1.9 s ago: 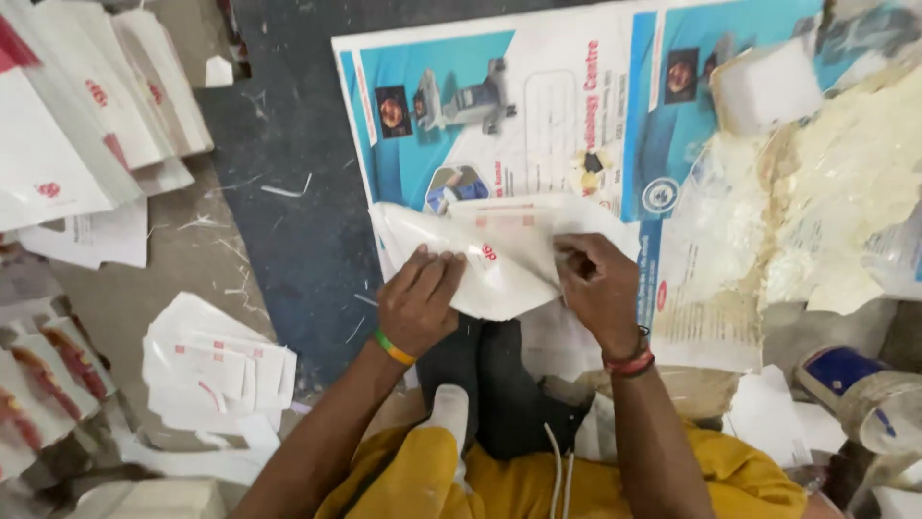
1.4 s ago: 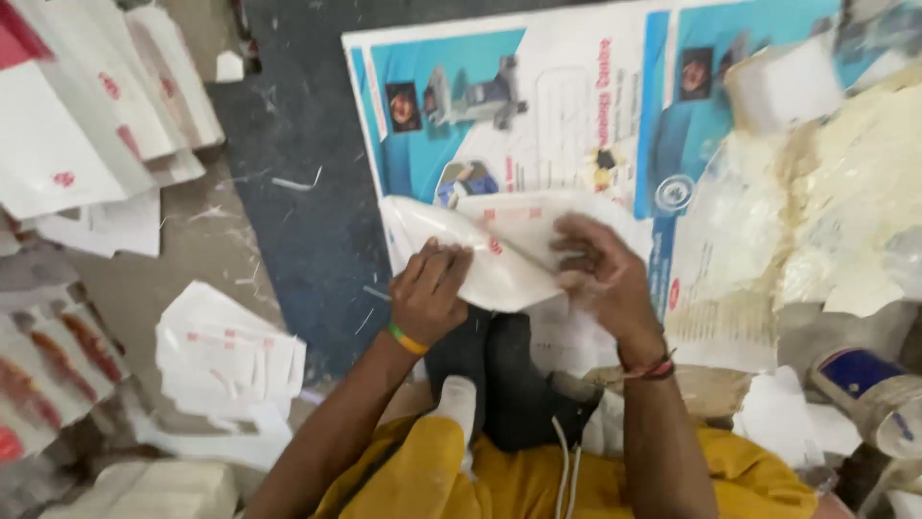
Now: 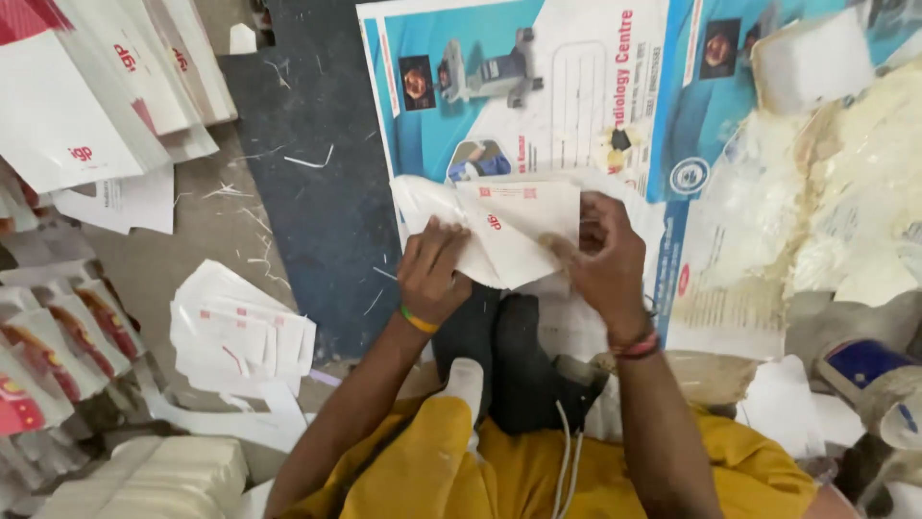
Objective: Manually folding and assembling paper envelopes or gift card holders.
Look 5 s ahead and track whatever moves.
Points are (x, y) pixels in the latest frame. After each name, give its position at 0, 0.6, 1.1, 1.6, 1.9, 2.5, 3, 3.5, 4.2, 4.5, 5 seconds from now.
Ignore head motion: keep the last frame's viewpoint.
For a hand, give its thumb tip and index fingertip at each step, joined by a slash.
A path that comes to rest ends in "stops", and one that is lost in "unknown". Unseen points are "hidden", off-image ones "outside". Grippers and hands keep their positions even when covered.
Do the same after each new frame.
large stack of white and red printed envelopes: (511, 231) (506, 237) (514, 225) (509, 228) (510, 228) (509, 228) (501, 230) (504, 222) (504, 227) (513, 215) (508, 212)
left hand: (456, 272)/(465, 239) (448, 268)/(455, 239) (455, 256)/(464, 225) (454, 254)/(460, 227) (445, 262)/(451, 235) (452, 250)/(450, 230) (453, 247)/(448, 231) (450, 249)/(442, 230) (452, 253)/(442, 236) (454, 258)/(445, 239) (448, 250)/(438, 225)
right hand: (545, 250)/(560, 222) (547, 239)/(563, 199) (548, 227)/(569, 193) (540, 227)/(563, 192) (542, 233)/(555, 194) (531, 226)/(551, 198) (531, 220)/(550, 194) (525, 229)/(541, 189) (521, 230)/(538, 196) (514, 239)/(536, 209) (515, 239)/(536, 205)

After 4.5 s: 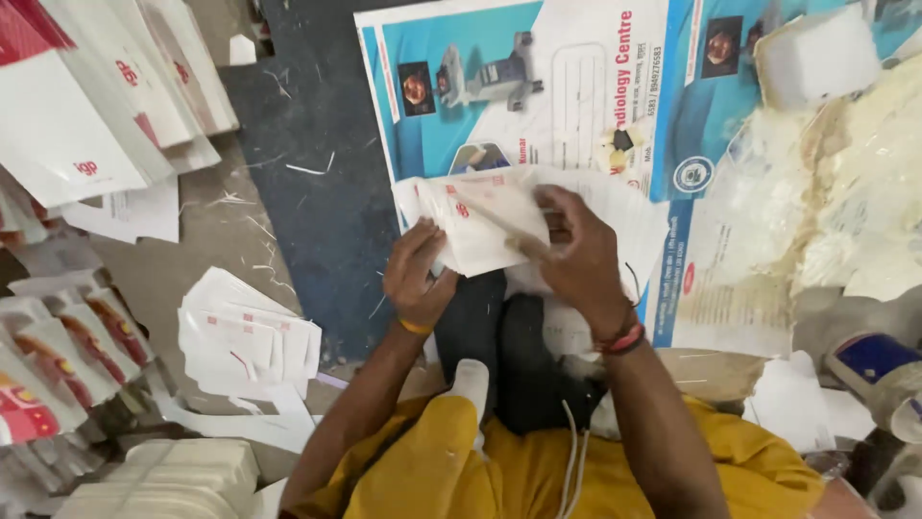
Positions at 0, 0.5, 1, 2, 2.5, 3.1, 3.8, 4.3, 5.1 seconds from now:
left hand: (450, 265)/(440, 247) (443, 257)/(433, 233) (450, 262)/(432, 243) (433, 240)/(427, 228) (425, 245)/(422, 228) (409, 245)/(420, 229) (405, 241)/(420, 230) (401, 246)/(416, 228) (424, 266)/(419, 257)
right hand: (509, 244)/(530, 214) (509, 244)/(529, 210) (511, 240)/(526, 210) (501, 231)/(504, 204) (499, 247)/(511, 208) (531, 236)/(549, 195) (521, 205)/(560, 169) (493, 224)/(509, 187) (472, 249)/(494, 203)

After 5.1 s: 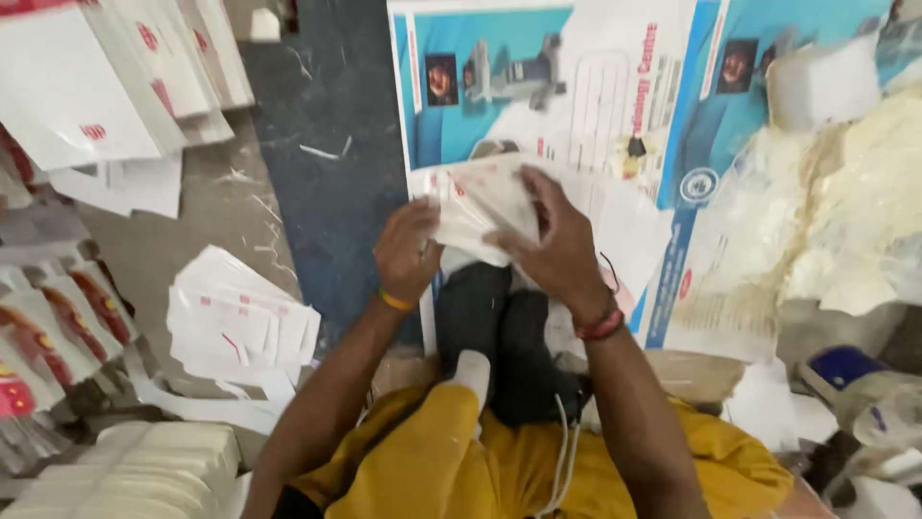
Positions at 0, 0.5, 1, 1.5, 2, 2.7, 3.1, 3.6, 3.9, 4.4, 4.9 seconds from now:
large stack of white and red printed envelopes: (511, 212) (512, 210) (529, 221) (557, 230) (551, 231) (571, 250) (549, 241) (563, 253) (610, 268) (595, 296) (596, 307)
left hand: (440, 254)/(436, 246) (446, 249)/(434, 226) (499, 268)/(497, 217) (532, 247)/(511, 148) (530, 242)/(506, 149) (535, 240)/(548, 169) (512, 256)/(486, 203) (508, 234)/(534, 194) (554, 306)/(533, 221) (504, 284)/(526, 201) (551, 287)/(559, 217)
right hand: (490, 241)/(515, 196) (498, 240)/(521, 201) (499, 246)/(505, 227) (640, 251)/(669, 219) (551, 242)/(590, 201) (577, 266)/(639, 242) (562, 267)/(578, 268) (629, 328)/(608, 288) (604, 295)/(681, 260) (694, 345)/(694, 254) (701, 337)/(651, 288)

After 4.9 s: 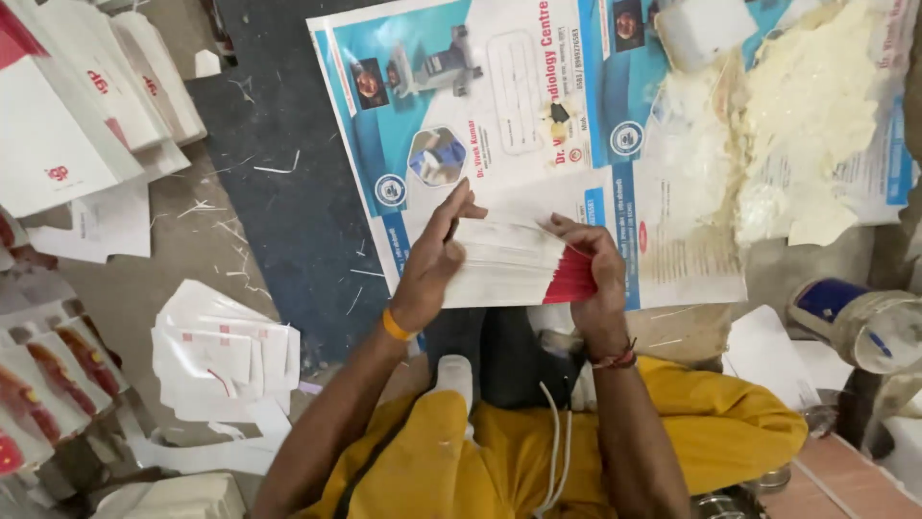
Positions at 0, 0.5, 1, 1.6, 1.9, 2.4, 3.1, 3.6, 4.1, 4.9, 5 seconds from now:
large stack of white and red printed envelopes: (516, 264) (514, 254) (508, 289) (476, 309) (479, 283) (484, 247) (489, 254) (500, 240) (480, 279) (492, 280) (502, 288)
left hand: (465, 245)/(472, 194) (473, 235)/(477, 209) (433, 221)/(470, 202) (487, 320)/(475, 249) (490, 285)/(479, 243) (494, 226)/(470, 219) (476, 236)/(455, 179) (454, 259)/(463, 229) (450, 280)/(458, 247) (446, 250)/(451, 217) (460, 257)/(465, 222)
right hand: (608, 269)/(568, 244) (472, 331)/(508, 272) (644, 257)/(554, 248) (460, 309)/(488, 282) (461, 306)/(493, 295) (477, 262)/(503, 220) (542, 264)/(558, 232) (507, 318)/(541, 309) (478, 285)/(482, 265) (505, 355)/(535, 275) (464, 349)/(494, 290)

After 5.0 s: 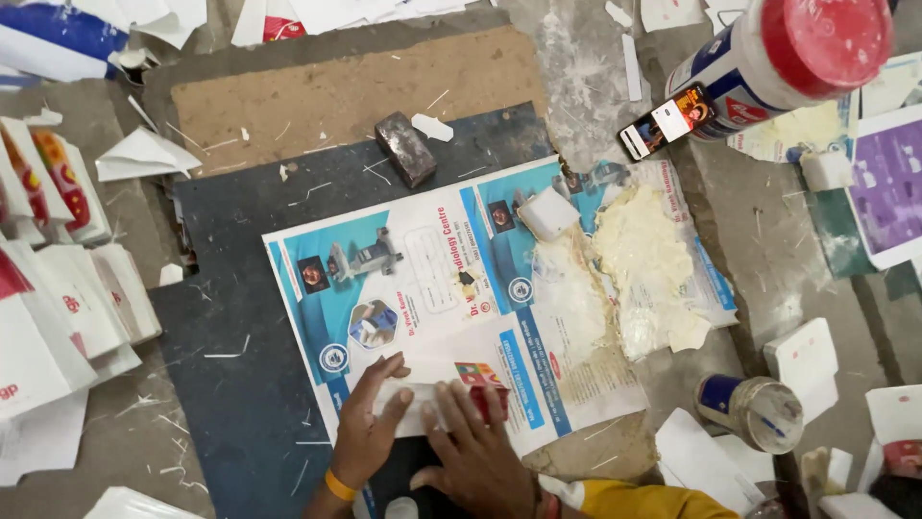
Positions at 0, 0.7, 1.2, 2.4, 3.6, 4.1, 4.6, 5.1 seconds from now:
large stack of white and red printed envelopes: (436, 401) (434, 383) (423, 375) (435, 366) (453, 296) (415, 382) (423, 386) (417, 402)
left hand: (396, 382)/(397, 353) (400, 369)/(397, 338) (397, 373)/(381, 332) (402, 367)/(406, 343) (417, 343)/(406, 348) (394, 392)/(403, 351) (388, 412)/(363, 362) (363, 422)/(353, 357)
right hand: (411, 465)/(427, 400) (453, 377)/(449, 363) (442, 361)/(426, 341) (427, 460)/(446, 382) (482, 322)/(508, 302) (446, 413)/(427, 366) (454, 391)/(469, 353) (445, 403)/(448, 376)

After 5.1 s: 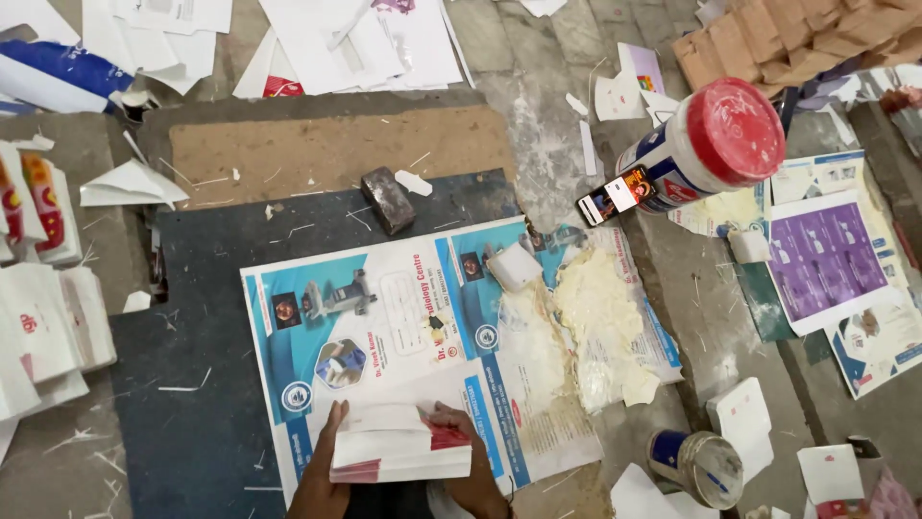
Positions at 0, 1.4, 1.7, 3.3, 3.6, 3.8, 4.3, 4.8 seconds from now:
large stack of white and red printed envelopes: (399, 444) outside hidden hidden hidden hidden hidden hidden
thin stack of white envelopes with colourful print: (742, 425) (742, 425) (742, 425) (763, 396) (762, 417) (640, 381) (418, 402) (402, 390)
left hand: (343, 464)/(340, 395) outside unknown
right hand: (426, 447)/(430, 419) (283, 373)/(283, 343) (527, 385)/(533, 366) (778, 431)/(783, 432) (788, 450)/(799, 449) (676, 406)/(677, 389) (439, 419)/(458, 365) (421, 402)/(428, 374)

